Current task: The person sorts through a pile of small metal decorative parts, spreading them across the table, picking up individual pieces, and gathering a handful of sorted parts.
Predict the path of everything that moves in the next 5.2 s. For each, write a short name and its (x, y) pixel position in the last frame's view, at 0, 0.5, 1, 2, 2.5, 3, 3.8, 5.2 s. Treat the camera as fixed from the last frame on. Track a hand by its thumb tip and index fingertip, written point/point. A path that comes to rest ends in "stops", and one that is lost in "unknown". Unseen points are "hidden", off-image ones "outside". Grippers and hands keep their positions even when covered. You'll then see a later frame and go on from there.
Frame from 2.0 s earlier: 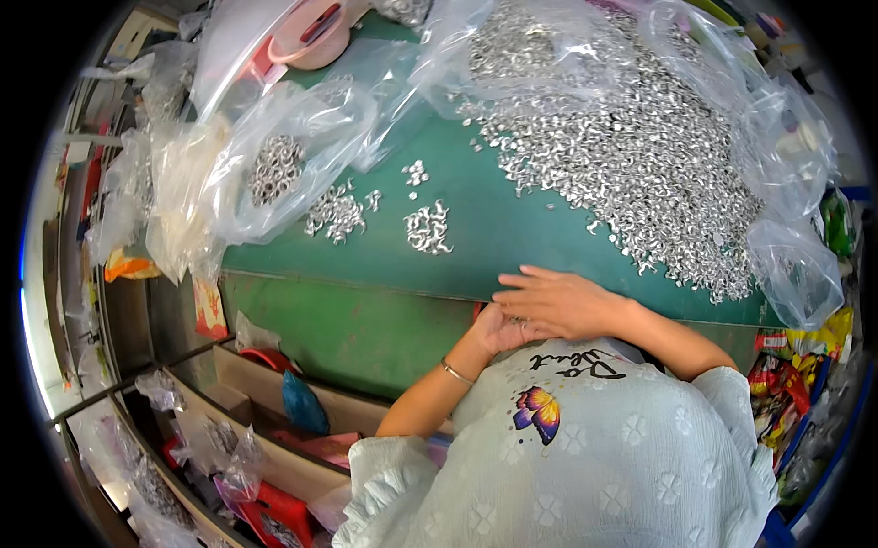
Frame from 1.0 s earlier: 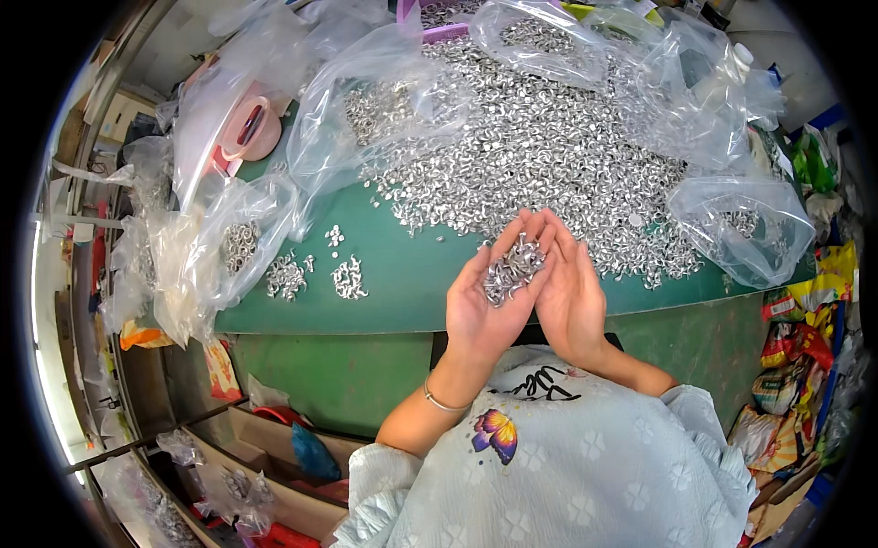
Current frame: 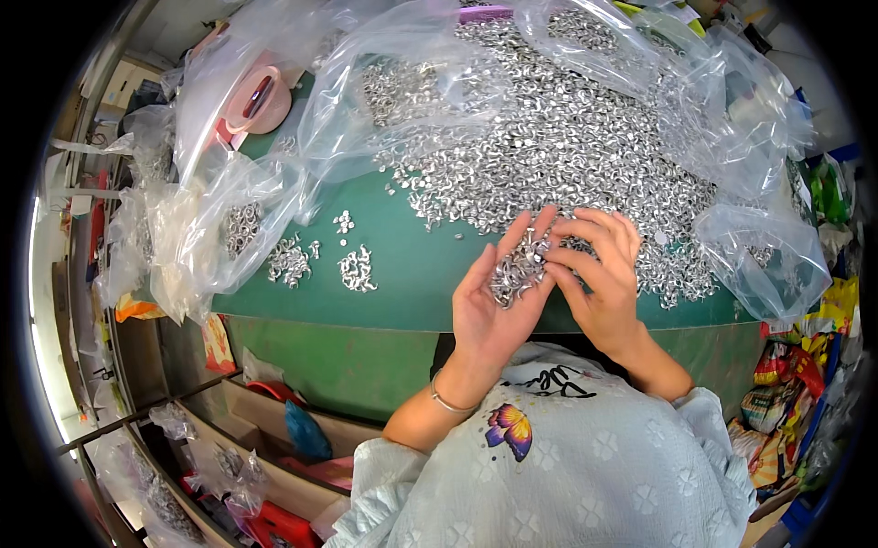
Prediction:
handful of small silver metal parts: (519, 269) (473, 266) (440, 279) (399, 286) (405, 283) (414, 307) (418, 307) (440, 303)
left hand: (485, 245)/(524, 210) (442, 248)/(474, 213) (409, 267)/(437, 227) (372, 277)/(398, 231) (367, 273)/(403, 233) (374, 266)/(431, 237) (383, 265)/(431, 252) (421, 282)/(445, 269)
right hand: (554, 267)/(556, 257) (527, 215)/(513, 216) (465, 267)/(455, 253) (413, 284)/(403, 273) (417, 207)/(403, 222) (410, 300)/(401, 297) (416, 300)/(401, 296) (304, 242)/(301, 242)

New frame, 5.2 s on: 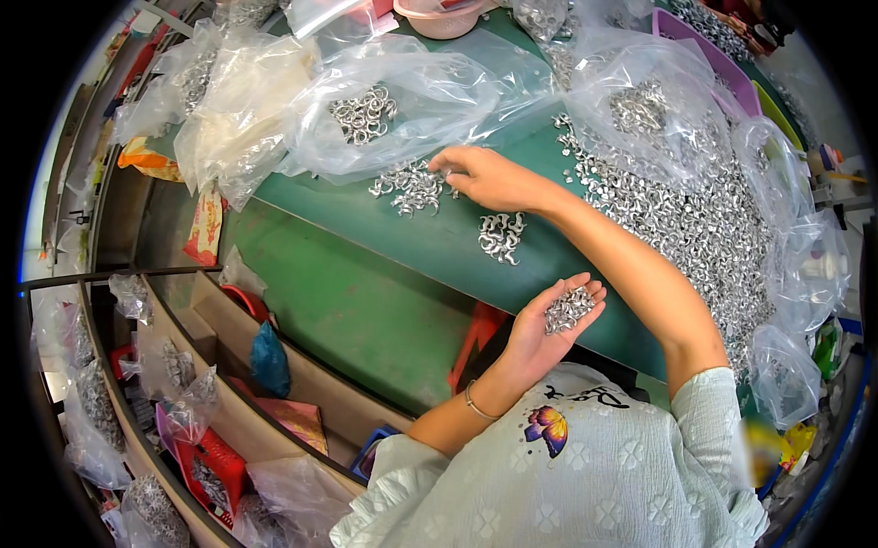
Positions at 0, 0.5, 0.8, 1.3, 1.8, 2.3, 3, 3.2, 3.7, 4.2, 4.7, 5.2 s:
handful of small silver metal parts: (568, 308) (562, 288) (605, 284) (629, 286) (651, 284) (720, 214) hidden hidden hidden hidden hidden hidden
batch of small silver metal pieces: (410, 186) (410, 186) (410, 186) (410, 186) (410, 186) (410, 186) (410, 186) (410, 186) (415, 178) (393, 205) (373, 221) (356, 241)
left hand: (561, 281)/(584, 278) (543, 256)/(575, 250) (572, 250)/(622, 231) (575, 233)/(609, 210) (648, 256)/(657, 237) (724, 183)/(732, 183) (485, 247)/(490, 232) (399, 230)/(391, 207) (401, 181)/(406, 166) (339, 240)/(322, 222) (341, 243)/(330, 225) (349, 247)/(348, 223)
right hand: (445, 174)/(434, 171) (612, 218)/(581, 210) (654, 256)/(610, 225) (674, 266)/(641, 230) (655, 271)/(672, 233) (757, 287)/(770, 259) (603, 272)/(593, 247) (524, 240)/(512, 210) (419, 202)/(429, 163) (397, 191)/(396, 168) (375, 209)/(369, 194) (354, 253)/(352, 234)

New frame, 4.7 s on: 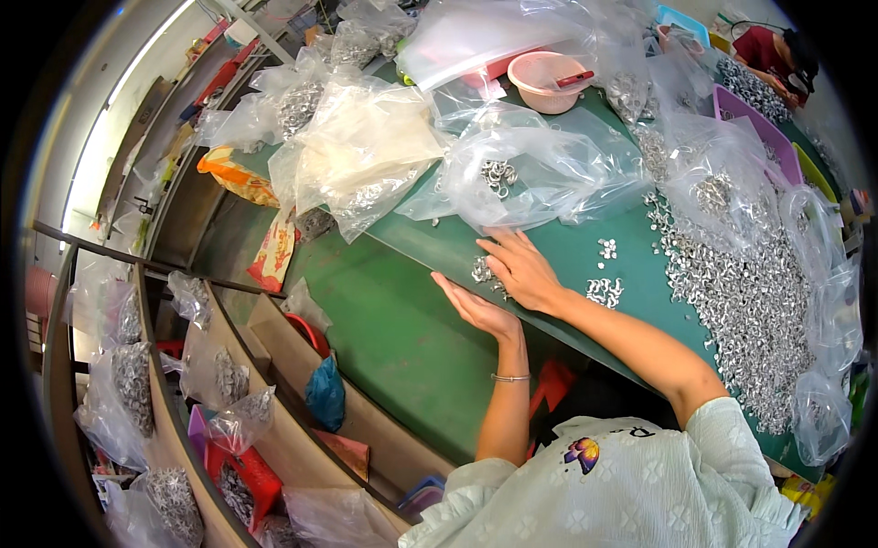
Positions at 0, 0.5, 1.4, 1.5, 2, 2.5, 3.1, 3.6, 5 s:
batch of small silver metal pieces: (487, 271) (465, 288) (663, 326) (695, 294) hidden hidden hidden hidden hidden
batch of curved silver metal pieces: (604, 292) (604, 292) (604, 292) (604, 292) (604, 292) (604, 292) (592, 310) hidden hidden
left hand: (453, 288)/(438, 270) (459, 293)/(457, 271) (645, 292)/(653, 267) (681, 255)/(689, 237) (687, 223)/(688, 205) (567, 357)/(582, 362) (567, 343)/(595, 367) (558, 333)/(597, 350) (820, 402)/(823, 390)
right hand: (490, 261)/(482, 247) (462, 299)/(459, 282) (681, 305)/(659, 293) (719, 276)/(700, 259) (722, 191)/(697, 177) (620, 256)/(609, 241) (591, 321)/(577, 298) (576, 385)/(563, 355) (781, 432)/(786, 425)

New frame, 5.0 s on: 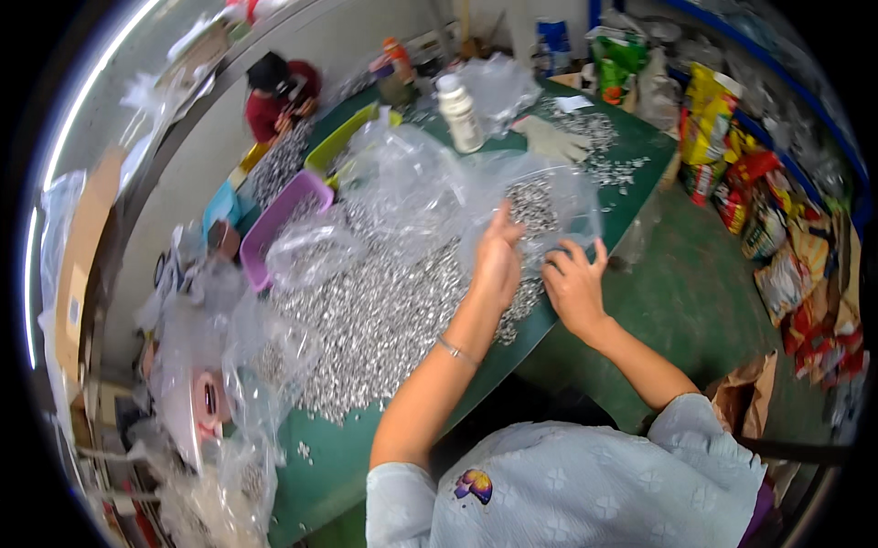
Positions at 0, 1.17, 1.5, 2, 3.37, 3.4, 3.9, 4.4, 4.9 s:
left hand: (520, 219)/(519, 202) (364, 408)/(339, 385) (370, 440)/(361, 423) (335, 448)/(323, 436) (320, 453)/(315, 441) (321, 455)/(316, 443) (343, 454)/(336, 447) (334, 435)/(328, 423) (341, 457)/(330, 449)
right hand: (551, 279)/(545, 269) (364, 400)/(346, 376) (402, 424)/(382, 415) (384, 398)/(374, 394) (358, 422)/(339, 414) (359, 418)/(342, 409) (359, 406)/(342, 402) (369, 443)/(349, 439) (378, 435)/(363, 430)

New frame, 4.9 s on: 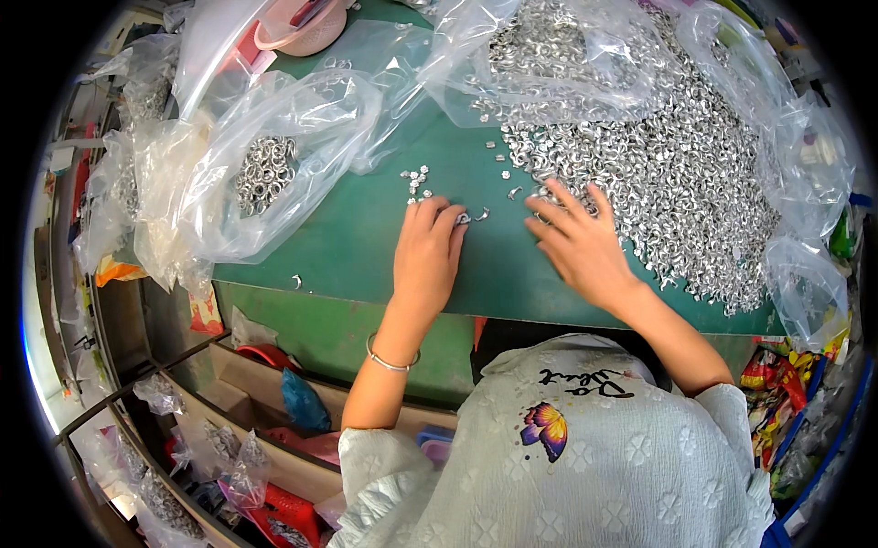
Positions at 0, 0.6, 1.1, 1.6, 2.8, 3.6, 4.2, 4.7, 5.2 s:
left hand: (460, 228)/(459, 208) (476, 263)/(471, 242) (457, 264)/(449, 246) (506, 188)/(510, 160) (486, 246)/(486, 219) (495, 249)/(495, 221) (491, 220)/(493, 198) (493, 252)/(492, 231) (567, 227)/(581, 185)
right hand: (542, 249)/(532, 225) (543, 185)/(535, 154) (497, 287)/(484, 254) (539, 173)/(538, 138) (546, 259)/(533, 234) (535, 257)/(531, 243) (537, 222)/(541, 178) (567, 266)/(565, 231) (594, 255)/(594, 226)

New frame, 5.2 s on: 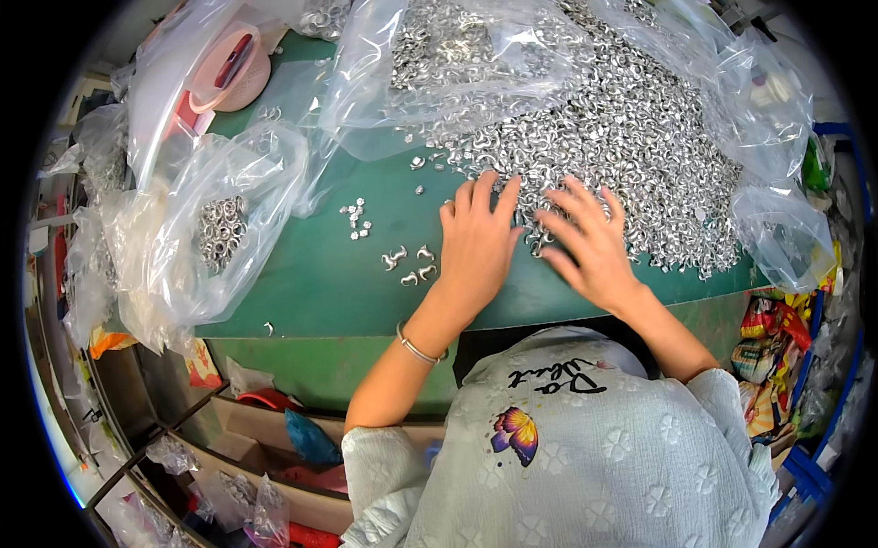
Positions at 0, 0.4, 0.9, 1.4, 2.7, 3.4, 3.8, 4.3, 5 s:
left hand: (513, 227)/(517, 183) (528, 266)/(536, 232) (499, 234)/(500, 215) (500, 227)/(500, 207) (527, 250)/(531, 227) (508, 283)/(513, 266) (492, 282)/(491, 264) (499, 290)/(501, 267) (515, 281)/(517, 267)
right hand: (546, 250)/(540, 221) (553, 268)/(548, 245) (562, 276)/(553, 253) (559, 289)/(550, 257) (572, 282)/(568, 254) (577, 253)/(572, 219) (573, 274)/(571, 238) (549, 303)/(543, 266) (543, 256)/(538, 227)

